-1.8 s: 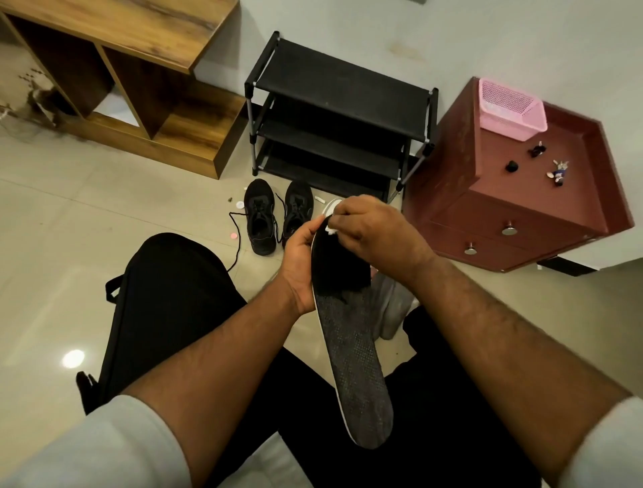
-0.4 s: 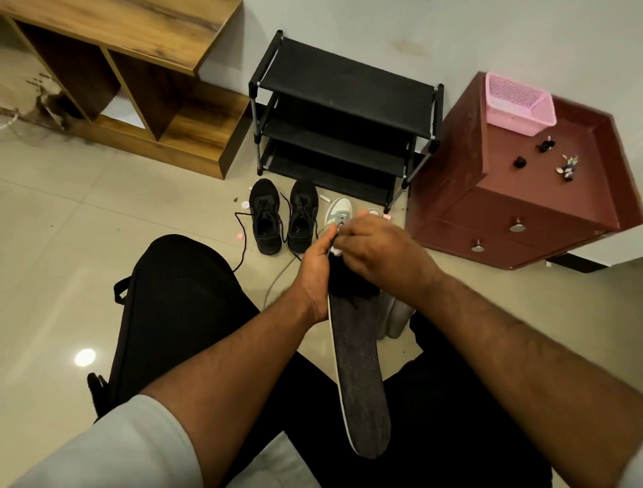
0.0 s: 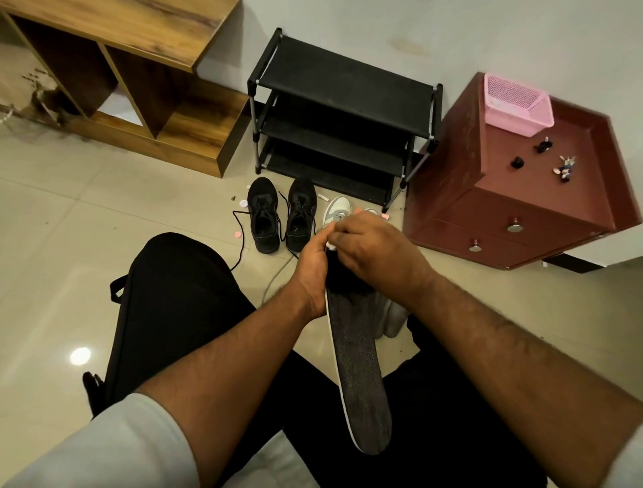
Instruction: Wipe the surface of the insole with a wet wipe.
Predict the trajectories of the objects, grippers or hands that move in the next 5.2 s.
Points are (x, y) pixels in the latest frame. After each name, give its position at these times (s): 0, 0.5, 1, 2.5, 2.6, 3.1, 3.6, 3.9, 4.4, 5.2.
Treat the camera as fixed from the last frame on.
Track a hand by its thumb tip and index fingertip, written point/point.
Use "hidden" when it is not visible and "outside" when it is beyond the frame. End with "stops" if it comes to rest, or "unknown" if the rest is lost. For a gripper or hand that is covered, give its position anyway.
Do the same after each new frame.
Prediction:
black and grey insole with white edge: (354, 338) (352, 331) (350, 326) (347, 314) (344, 313) (350, 314) (349, 313) (350, 316) (350, 323) (347, 300)
white wet wipe: (332, 246) (351, 225) (360, 220) (320, 240) (316, 250) (345, 210) (339, 213) (332, 211) (339, 219) (328, 223)
left hand: (337, 223)/(369, 237) (337, 222)/(369, 232) (336, 216)/(369, 228) (317, 212)/(352, 224) (317, 214)/(353, 227) (325, 214)/(357, 225) (324, 214)/(354, 222) (323, 216)/(354, 226) (332, 220)/(362, 231) (315, 205)/(362, 216)
right hand: (335, 246)/(331, 243) (357, 229)/(351, 223) (368, 223)/(363, 222) (328, 239)/(322, 238) (323, 255)/(319, 252) (350, 209)/(344, 209) (344, 212)/(339, 214) (340, 210)/(335, 214) (346, 215)/(340, 218) (335, 219)/(327, 219)

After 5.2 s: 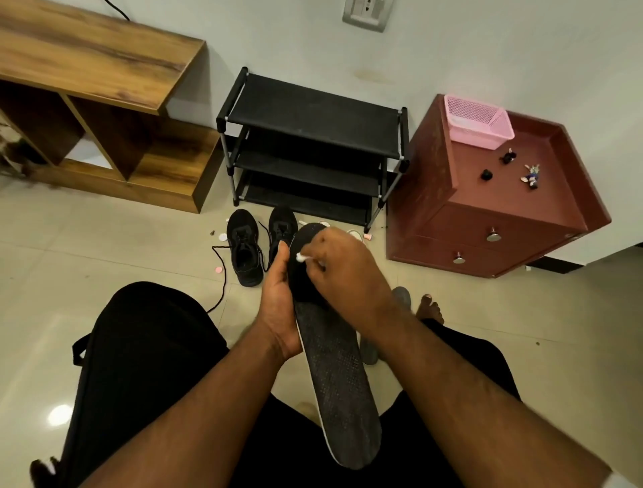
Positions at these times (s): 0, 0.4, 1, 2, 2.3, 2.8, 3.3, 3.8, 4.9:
black and grey insole with white edge: (330, 337) (330, 335) (325, 321) (321, 317) (325, 317) (326, 317) (328, 319) (329, 320) (316, 301)
white wet wipe: (301, 258) (305, 266) (334, 278) (312, 271) (339, 256) (314, 244) (303, 264) (306, 238) (357, 310)
left hand: (287, 240)/(337, 246) (292, 248)/(337, 256) (279, 245)/(338, 248) (281, 246)/(328, 250) (282, 243)/(327, 252) (283, 244)/(328, 248) (283, 245)/(329, 250) (287, 244)/(329, 251) (264, 233)/(322, 237)
right hand: (308, 253)/(301, 253) (313, 266)/(304, 259) (340, 287)/(334, 277) (309, 266)/(302, 256) (330, 251)/(328, 247) (308, 239)/(303, 235) (296, 259)/(291, 250) (312, 236)/(305, 230) (346, 309)/(343, 297)

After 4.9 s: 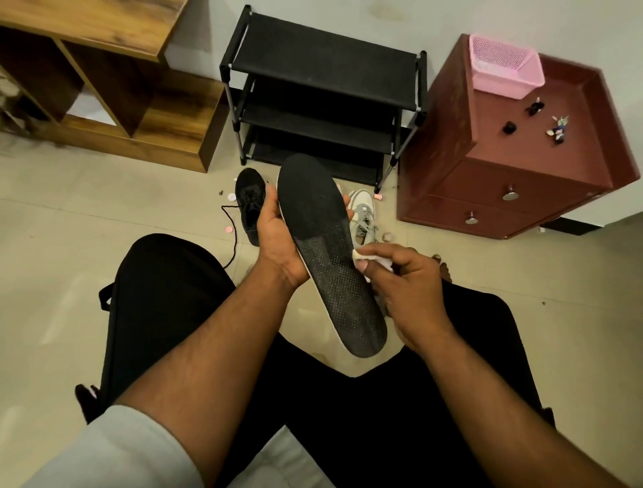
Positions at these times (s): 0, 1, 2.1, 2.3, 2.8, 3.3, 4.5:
black and grey insole with white edge: (329, 254) (324, 232) (326, 234) (318, 231) (326, 235) stops
white wet wipe: (370, 262) (331, 253) (335, 197) (320, 244) (322, 197) (313, 252) (316, 204)
left hand: (275, 186)/(334, 189) (297, 191)/(345, 198) (302, 198)/(341, 202) (292, 192)/(336, 201) (303, 200)/(336, 204) (300, 194)/(341, 204) (308, 199)/(345, 207)
right hand: (359, 261)/(356, 248) (341, 253)/(330, 247) (345, 199)/(335, 195) (328, 247)/(318, 238) (330, 194)/(321, 192) (322, 252)/(311, 246) (322, 199)/(312, 203)

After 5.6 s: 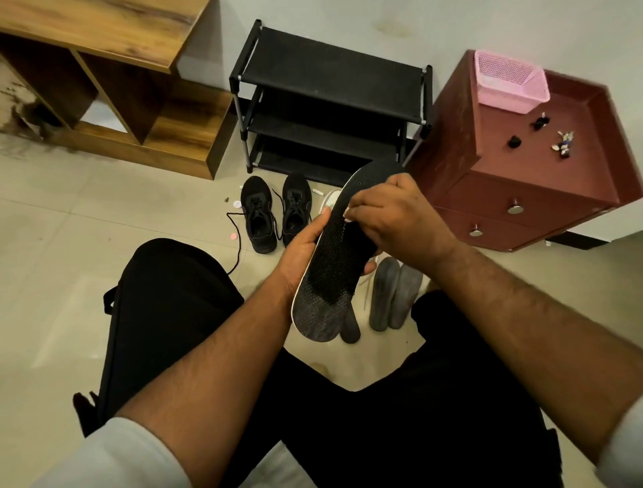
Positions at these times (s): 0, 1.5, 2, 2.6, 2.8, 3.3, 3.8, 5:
black and grey insole with white edge: (342, 251) (338, 234) (342, 226) (335, 206) (322, 204) (322, 207) (326, 215) (345, 223)
white wet wipe: (348, 216) (330, 243) (340, 196) (339, 222) (334, 261) (333, 253) (322, 245) (304, 286)
left hand: (332, 211)/(371, 222) (318, 211)/(352, 221) (320, 212)/(360, 215) (314, 207)/(359, 213) (301, 200)/(343, 202) (298, 203)/(345, 210) (304, 210)/(348, 217) (323, 218)/(350, 220)
right hand: (357, 218)/(351, 217) (336, 244)/(327, 239) (349, 191)/(340, 195) (346, 221)/(337, 218) (343, 265)/(333, 255) (340, 256)/(332, 247) (329, 248)/(321, 243) (312, 285)/(303, 279)

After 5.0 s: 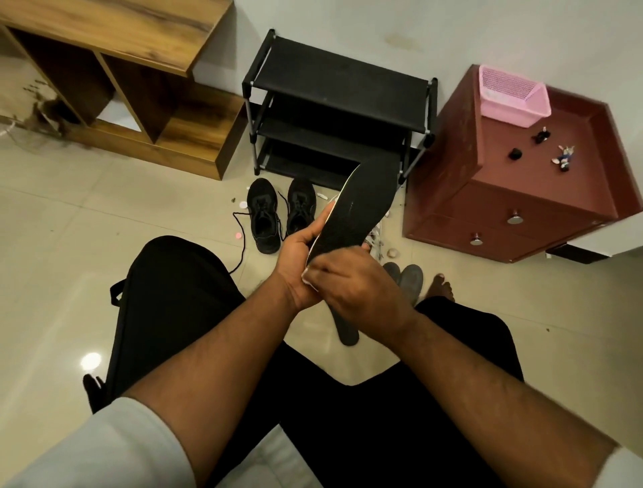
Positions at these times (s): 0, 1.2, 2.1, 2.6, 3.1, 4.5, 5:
black and grey insole with white edge: (349, 222) (329, 200) (319, 191) (311, 207) (310, 199) (320, 198) (324, 199)
white wet wipe: (307, 280) (339, 271) (338, 275) (324, 281) (317, 283) (316, 264) (332, 251)
left hand: (328, 217)/(353, 219) (319, 212)/(353, 219) (300, 194)/(350, 213) (308, 208)/(348, 218) (291, 197)/(349, 222) (300, 199)/(363, 223) (301, 200)/(364, 220)
right hand: (315, 279)/(307, 273) (349, 269)/(338, 264) (345, 277)/(336, 269) (331, 280)/(322, 274) (324, 282)/(315, 278) (318, 262)/(313, 259) (337, 249)/(328, 245)

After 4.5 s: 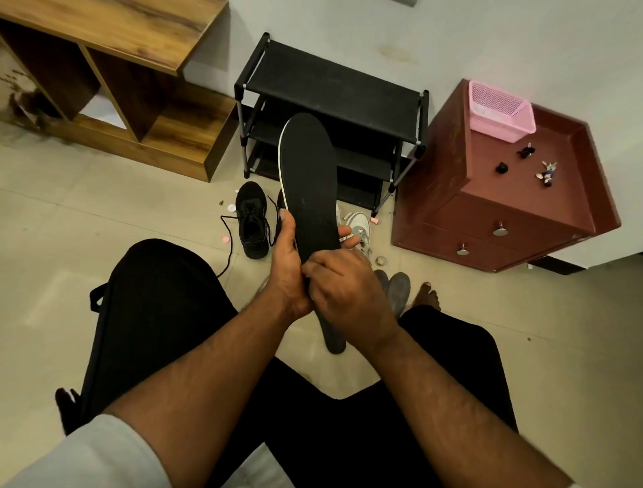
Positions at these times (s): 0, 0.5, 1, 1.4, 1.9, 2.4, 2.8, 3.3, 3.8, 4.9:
black and grey insole with white edge: (311, 208) (315, 210) (318, 219) (295, 231) (304, 239) (305, 241) (312, 248) (317, 251) (322, 253) (331, 266)
white wet wipe: (306, 276) (322, 262) (367, 276) (351, 273) (303, 288) (330, 275) (326, 268) (341, 265) (347, 264) (329, 270)
left hand: (291, 209)/(355, 235) (292, 210)/(356, 232) (299, 214)/(340, 220) (260, 185)/(326, 196) (260, 190)/(335, 208) (264, 194)/(338, 205) (278, 197)/(343, 214) (292, 198)/(350, 219) (295, 201)/(350, 224) (296, 214)/(341, 218)
right hand: (308, 274)/(303, 270) (328, 260)/(319, 256) (363, 256)/(358, 253) (346, 279)/(349, 269) (309, 285)/(302, 280) (334, 274)/(324, 269) (329, 266)/(320, 261) (342, 263)/(333, 258) (348, 260)/(340, 256) (331, 267)/(321, 260)

